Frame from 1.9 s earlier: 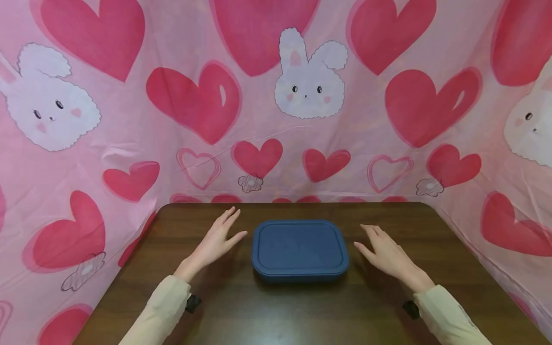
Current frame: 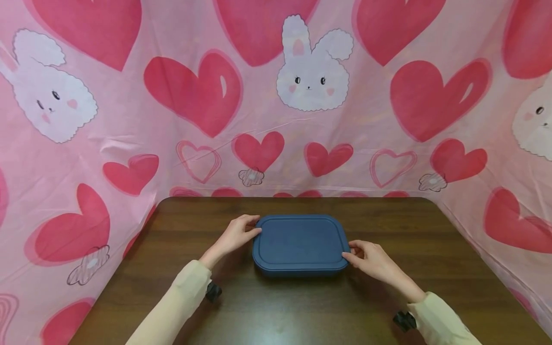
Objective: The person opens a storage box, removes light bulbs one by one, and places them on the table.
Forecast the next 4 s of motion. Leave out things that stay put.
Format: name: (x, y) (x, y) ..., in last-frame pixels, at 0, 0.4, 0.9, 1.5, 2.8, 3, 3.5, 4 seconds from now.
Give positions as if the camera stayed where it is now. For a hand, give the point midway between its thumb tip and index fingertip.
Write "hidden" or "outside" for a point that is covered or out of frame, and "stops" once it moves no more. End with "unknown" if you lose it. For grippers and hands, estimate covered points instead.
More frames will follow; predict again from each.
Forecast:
blue box lid: (301, 241) (300, 241) (300, 242) (300, 242) (298, 239) (295, 239) (281, 239) (261, 240)
left hand: (260, 224) (260, 225) (261, 225) (262, 226) (258, 224) (255, 223) (241, 223) (223, 223)
right hand: (346, 254) (346, 253) (345, 254) (346, 254) (344, 252) (340, 251) (326, 250) (307, 257)

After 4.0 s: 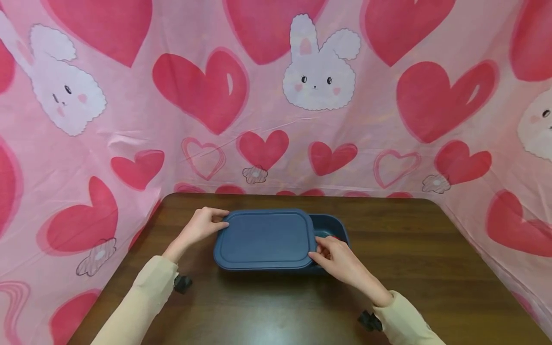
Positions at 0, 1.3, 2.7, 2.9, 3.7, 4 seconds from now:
blue box lid: (265, 238) (222, 242) (193, 246) (193, 247) (191, 254) (192, 257)
left hand: (227, 219) (183, 223) (155, 228) (155, 230) (155, 235) (157, 237)
right hand: (310, 254) (266, 258) (235, 265) (234, 267) (230, 276) (233, 280)

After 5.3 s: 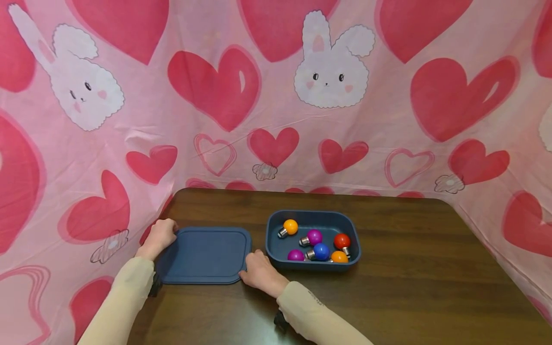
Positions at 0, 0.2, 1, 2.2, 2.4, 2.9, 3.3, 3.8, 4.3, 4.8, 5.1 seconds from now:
left hand: (173, 235) (173, 236) (189, 225) (251, 223) (259, 227) (269, 234) (273, 238) stops
right hand: (244, 277) (244, 276) (238, 274) (296, 245) (306, 245) (318, 250) stops

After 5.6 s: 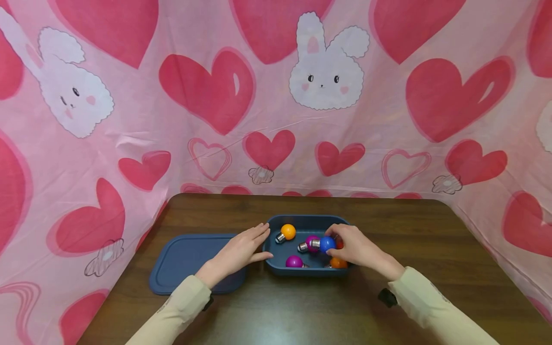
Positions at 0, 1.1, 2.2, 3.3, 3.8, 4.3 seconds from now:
blue light bulb: (326, 245) (359, 227) (385, 235) (387, 242) stops
right hand: (327, 248) (361, 231) (389, 239) (392, 244) stops

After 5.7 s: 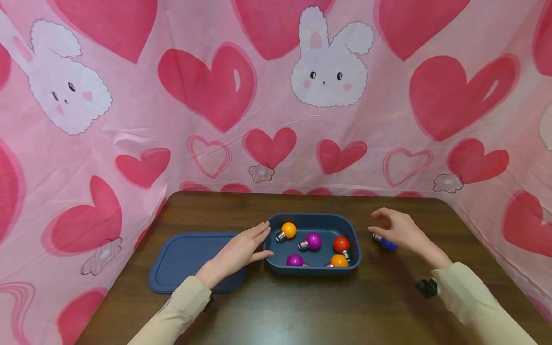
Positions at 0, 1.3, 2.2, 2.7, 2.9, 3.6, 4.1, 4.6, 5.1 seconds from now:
purple light bulb: (311, 241) (311, 241) (311, 240) (310, 239) (310, 241) (315, 234) (328, 228) (342, 222) (365, 216)
right hand: (372, 225) (321, 235) (310, 240) (311, 242) (310, 243) (316, 236) (330, 230) (345, 224) (369, 219)

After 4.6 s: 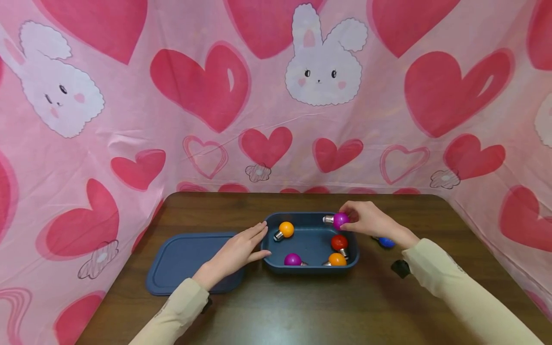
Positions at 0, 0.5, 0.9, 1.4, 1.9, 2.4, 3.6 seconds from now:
purple light bulb: (339, 220) (362, 214) (382, 216) (393, 221) (399, 227) (401, 231) (402, 235)
right hand: (342, 223) (366, 217) (386, 218) (398, 224) (405, 229) (408, 234) (410, 237)

